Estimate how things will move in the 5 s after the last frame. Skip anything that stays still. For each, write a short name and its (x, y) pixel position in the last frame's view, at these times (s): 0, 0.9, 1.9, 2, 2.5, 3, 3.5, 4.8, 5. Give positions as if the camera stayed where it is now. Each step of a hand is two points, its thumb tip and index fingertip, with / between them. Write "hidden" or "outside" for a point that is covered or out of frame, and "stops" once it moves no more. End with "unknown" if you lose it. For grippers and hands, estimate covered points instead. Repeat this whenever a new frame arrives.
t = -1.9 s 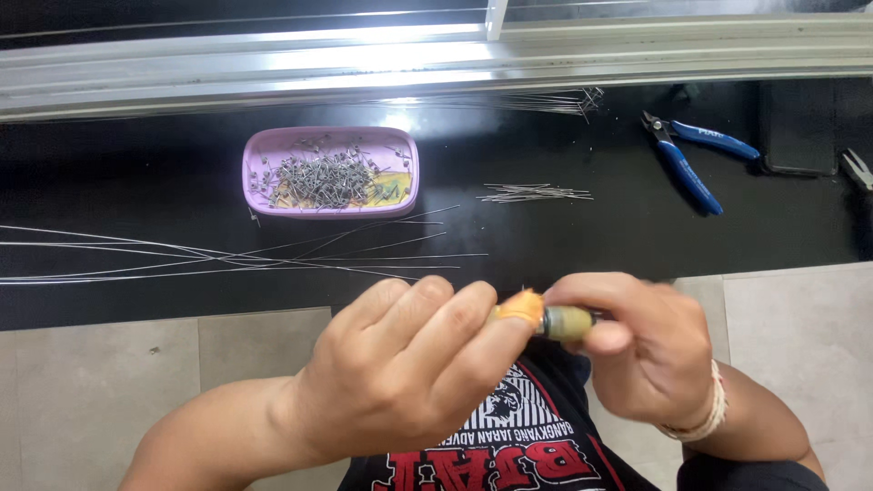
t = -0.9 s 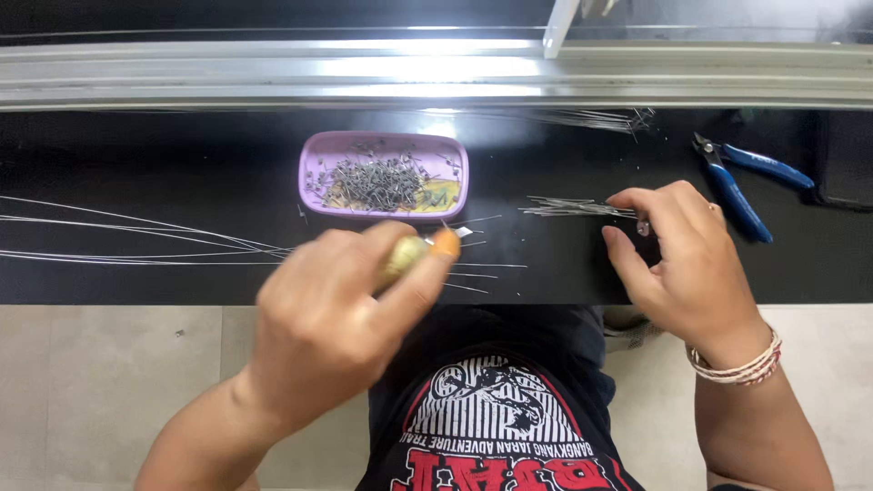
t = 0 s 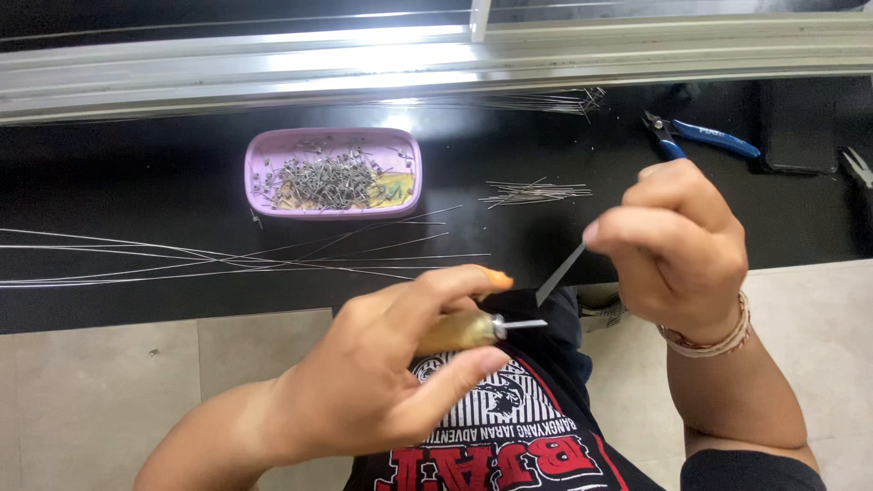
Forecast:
wooden-handled tool with thin metal rod: (464, 330) (527, 353) (486, 324) (485, 320) (484, 305) (481, 297) (440, 269) (479, 319) (510, 344)
yellowish wire-winding tool with metal ends: (608, 242) (617, 334) (558, 323) (559, 330) (558, 315) (551, 305) (585, 232) (657, 247) (651, 264)
short wire piece: (561, 273) (543, 303) (516, 288) (512, 289) (518, 306) (524, 324) hidden hidden hidden
short wire piece: hidden hidden hidden hidden hidden hidden hidden (569, 274) (564, 311)
left hand: (496, 363)/(499, 285) (535, 372)/(537, 323) (515, 320)/(515, 316) (511, 318)/(512, 310) (500, 314)/(508, 296) (502, 306)/(507, 287) (444, 290)/(425, 254) (511, 348)/(518, 270) (534, 377)/(546, 304)
right hand: (607, 217)/(593, 231) (599, 346)/(631, 332) (556, 382)/(563, 318) (582, 371)/(562, 353) (587, 331)/(559, 348) (576, 323)/(554, 311) (598, 248)/(605, 223) (606, 225)/(598, 235) (616, 253)/(580, 271)

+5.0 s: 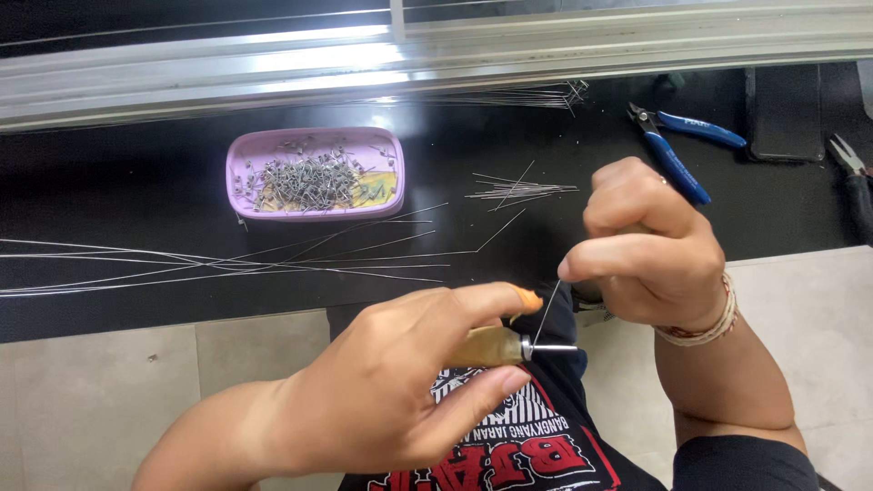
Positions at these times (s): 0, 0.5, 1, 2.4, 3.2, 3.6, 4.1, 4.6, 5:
wooden-handled tool with thin metal rod: (491, 346) (516, 371) (513, 354) (485, 324) (477, 311) (443, 277) (252, 224) (346, 276) (405, 294)
yellowish wire-winding tool with metal ends: (634, 261) (620, 304) (606, 347) (562, 328) (557, 316) (610, 236) (574, 206) (591, 205) (601, 207)
short wire piece: (547, 311) (546, 324) (521, 303) (520, 298) hidden hidden hidden hidden hidden
left hand: (516, 379)/(527, 305) (531, 385)/(542, 347) (521, 374)/(522, 323) (519, 319)/(510, 316) (506, 314)/(495, 311) (444, 306)/(427, 271) (242, 228)/(305, 177) (380, 281)/(350, 220) (436, 305)/(426, 243)
right hand: (598, 251)/(563, 269) (572, 259)/(554, 291) (592, 362)/(592, 315) (614, 335)/(549, 328) (596, 331)/(547, 306) (612, 238)/(607, 214) (527, 203)/(529, 178) (552, 182)/(548, 186) (561, 180)/(556, 186)

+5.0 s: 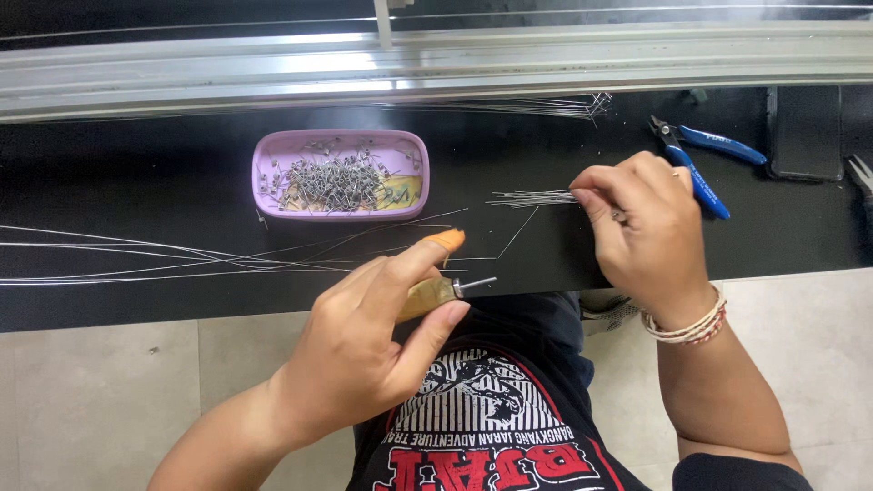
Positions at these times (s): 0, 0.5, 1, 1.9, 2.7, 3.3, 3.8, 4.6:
wooden-handled tool with thin metal rod: (427, 295) (470, 319) (533, 372) (534, 368) (504, 341) (500, 317) (497, 311) (307, 229)
yellowish wire-winding tool with metal ends: (621, 215) (648, 232) (647, 249) (588, 360) (580, 347) (569, 329) (563, 320) (596, 253)
short wire piece: hidden (563, 250) (571, 325) (546, 314) (532, 306) (535, 324) (537, 339) hidden
left hand: (457, 308)/(451, 245) (507, 342)/(509, 271) (556, 399)/(569, 344) (548, 386)/(547, 334) (542, 342)/(528, 341) (517, 326)/(523, 310) (521, 322)/(524, 302) (308, 219)/(362, 193)
right hand: (582, 187)/(576, 193) (603, 203)/(599, 219) (616, 264)/(576, 286) (590, 396)/(597, 348) (565, 403)/(571, 312) (590, 348)/(569, 360) (585, 341)/(562, 328) (553, 233)/(545, 179)

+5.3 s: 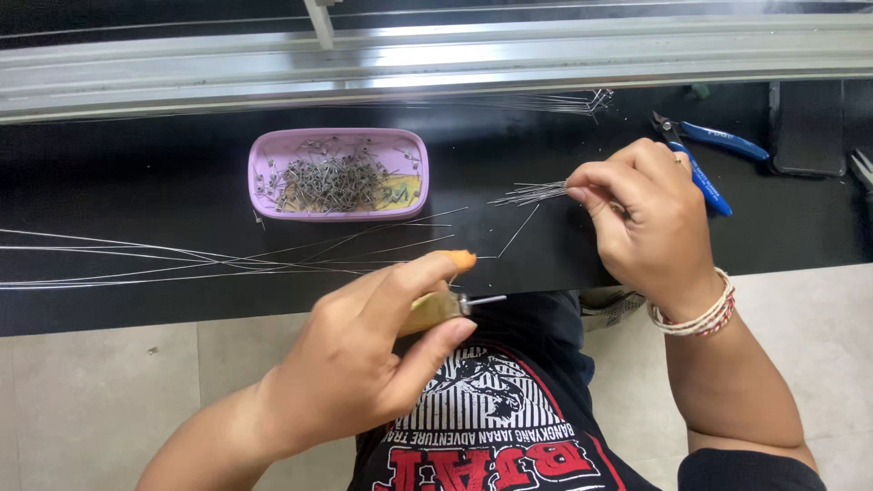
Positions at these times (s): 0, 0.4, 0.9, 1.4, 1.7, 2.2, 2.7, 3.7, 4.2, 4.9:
wooden-handled tool with thin metal rod: (431, 311) (457, 306) (507, 341) (534, 374) (551, 377) (513, 349) (527, 370) (497, 316) (495, 311) (293, 222)
yellowish wire-winding tool with metal ends: (618, 207) (626, 223) (638, 249) (655, 284) (644, 316) (628, 355) (573, 362) (566, 323) (568, 320) (599, 197)
short wire piece: hidden hidden (576, 305) (576, 320) (574, 319) (550, 306) (547, 378) (529, 345) hidden hidden
left hand: (463, 325)/(462, 262) (487, 323)/(489, 263) (539, 377)/(544, 291) (560, 396)/(568, 348) (561, 387)/(567, 349) (545, 386)/(540, 337) (539, 391)/(542, 338) (520, 328)/(521, 307) (523, 317)/(515, 311) (298, 212)/(347, 182)
right hand: (577, 181)/(574, 191) (572, 187)/(568, 193) (625, 262)/(583, 281) (587, 285)/(575, 307) (584, 311)/(597, 294) (626, 377)/(608, 321) (596, 402)/(584, 348) (589, 350)/(565, 357) (598, 343)/(562, 292) (566, 206)/(560, 173)

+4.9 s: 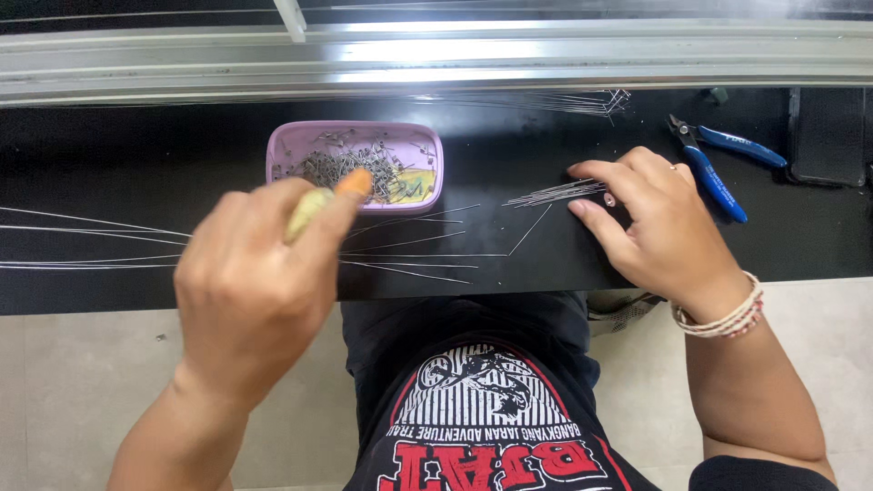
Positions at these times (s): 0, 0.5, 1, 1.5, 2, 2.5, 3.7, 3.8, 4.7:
wooden-handled tool with thin metal rod: (308, 211) (395, 257) (454, 292) (466, 301) (520, 346) (549, 370) (523, 339) (517, 332) (519, 319)
yellowish wire-winding tool with metal ends: (611, 199) (613, 198) (606, 203) hidden hidden hidden (597, 343) (589, 338) (592, 328)
short wire piece: hidden hidden hidden hidden (575, 307) (581, 322) (542, 317) (540, 309) hidden
left hand: (313, 202)/(362, 175) (417, 261)/(410, 201) (479, 303)/(486, 244) (497, 315)/(501, 247) (547, 383)/(560, 309) (564, 388)/(579, 347) (554, 338)/(553, 334) (539, 345)/(547, 331) (545, 320)/(546, 307)
right hand: (578, 207)/(573, 174) (584, 185)/(579, 191) (583, 191)/(578, 194) (589, 186)/(583, 195) (618, 251)/(591, 263) (619, 263)/(588, 283) (643, 340)/(609, 362) (628, 370)/(572, 325) (651, 336)/(575, 328)

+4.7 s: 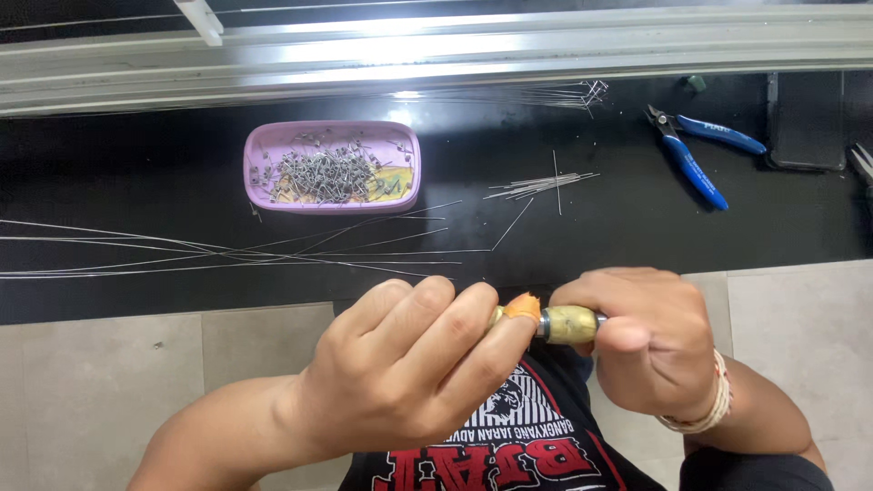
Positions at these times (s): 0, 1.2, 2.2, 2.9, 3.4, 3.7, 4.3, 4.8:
wooden-handled tool with thin metal rod: (495, 318) (273, 219) (488, 342) (540, 380) (526, 361) (515, 371) (483, 329) (483, 315)
yellowish wire-winding tool with metal ends: (570, 325) (607, 206) hidden hidden (606, 360) (579, 365) (561, 341) (553, 325)
short wire piece: hidden hidden (580, 290) (565, 321) (539, 307) (542, 316) (533, 330) (526, 343)
left hand: (521, 318)/(522, 305) (257, 221)/(326, 174) (519, 377)/(525, 293) (547, 398)/(556, 354) (533, 382)/(533, 330) (527, 394)/(528, 339) (507, 339)/(503, 330) (505, 327)/(497, 320)
right hand: (624, 330)/(556, 325) (573, 203)/(577, 177) (629, 243)/(592, 267) (599, 307)/(569, 314) (589, 378)/(590, 326) (574, 383)/(582, 392) (587, 380)/(559, 368) (582, 352)/(558, 339)

